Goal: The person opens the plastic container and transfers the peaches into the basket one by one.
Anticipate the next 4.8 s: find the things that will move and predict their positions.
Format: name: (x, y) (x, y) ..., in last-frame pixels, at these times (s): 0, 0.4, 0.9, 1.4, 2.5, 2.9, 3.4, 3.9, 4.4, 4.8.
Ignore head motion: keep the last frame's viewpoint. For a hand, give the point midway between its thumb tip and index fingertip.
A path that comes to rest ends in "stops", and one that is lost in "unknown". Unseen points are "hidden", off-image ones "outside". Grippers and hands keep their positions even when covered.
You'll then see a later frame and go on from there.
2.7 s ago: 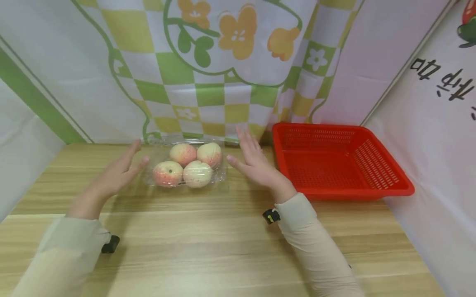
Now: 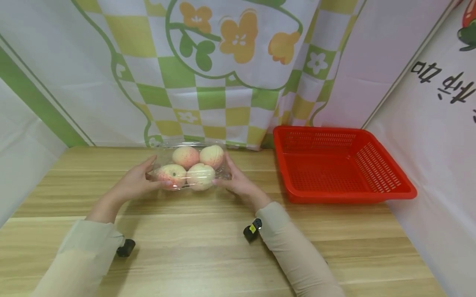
clear plastic clamshell container: (190, 167) (195, 167) (213, 170) (220, 174) stops
pale yellow-pink peach: (201, 177) (206, 176) (223, 182) (228, 185) (223, 186) stops
pink and yellow peach: (212, 157) (217, 157) (234, 162) (239, 165) (233, 167) stops
left hand: (160, 167) (165, 168) (181, 172) (187, 175) (182, 192) (181, 194) (182, 197) stops
right hand: (214, 165) (219, 166) (236, 172) (242, 176) (194, 179) (187, 183) (187, 184) (188, 184) (188, 184) (202, 180)

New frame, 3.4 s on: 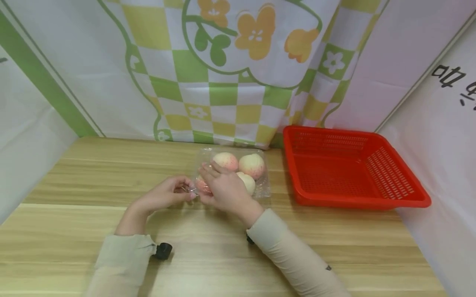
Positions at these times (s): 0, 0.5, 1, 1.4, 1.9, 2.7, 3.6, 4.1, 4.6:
right hand: (195, 180) (196, 180) (196, 180) (211, 177) (239, 182) (245, 180) (248, 175) (247, 172) (247, 162)

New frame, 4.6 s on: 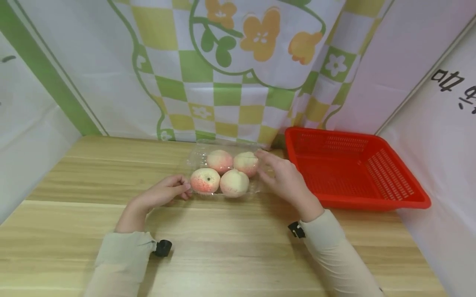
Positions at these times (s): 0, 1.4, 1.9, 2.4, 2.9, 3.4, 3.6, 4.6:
right hand: (250, 162) (259, 119) (257, 121) (261, 127) (247, 154) (237, 166) (232, 171) (221, 181)

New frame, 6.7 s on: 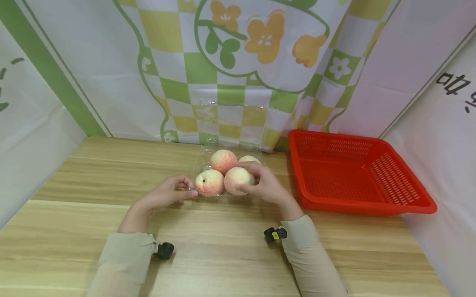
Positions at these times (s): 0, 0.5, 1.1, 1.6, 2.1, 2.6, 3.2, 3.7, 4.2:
pale yellow-pink peach: (238, 181) (240, 179) (244, 172) (253, 159) (266, 143) (290, 129) (311, 130) (318, 135) (315, 147)
right hand: (229, 177) (231, 174) (236, 167) (245, 155) (259, 139) (283, 124) (303, 125) (308, 130) (305, 141)

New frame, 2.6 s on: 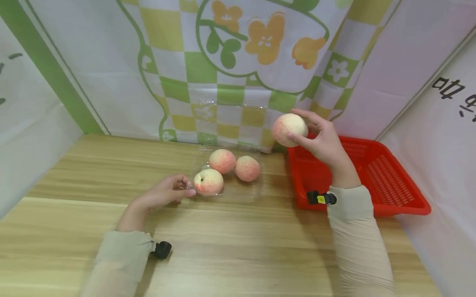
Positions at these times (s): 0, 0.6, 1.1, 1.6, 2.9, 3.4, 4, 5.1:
pale yellow-pink peach: (289, 130) (310, 131) (316, 137) (313, 148) (306, 163) stops
right hand: (282, 125) (301, 126) (306, 132) (303, 142) (296, 155) (294, 141) (271, 133) (237, 155)

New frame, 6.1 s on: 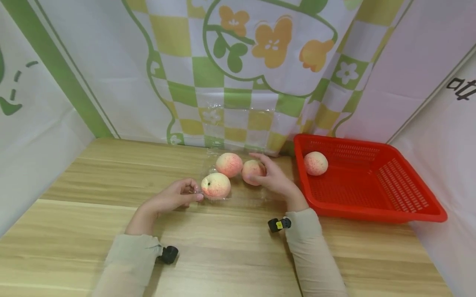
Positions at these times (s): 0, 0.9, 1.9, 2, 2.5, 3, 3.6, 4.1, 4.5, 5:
pink and yellow peach: (254, 172) (252, 173) (252, 171) (252, 171) (252, 170) (252, 170) (254, 169) (258, 165) (268, 157) (296, 145)
right hand: (242, 165) (239, 170) (240, 170) (240, 169) (240, 168) (239, 168) (241, 167) (245, 164) (255, 156) (282, 142)

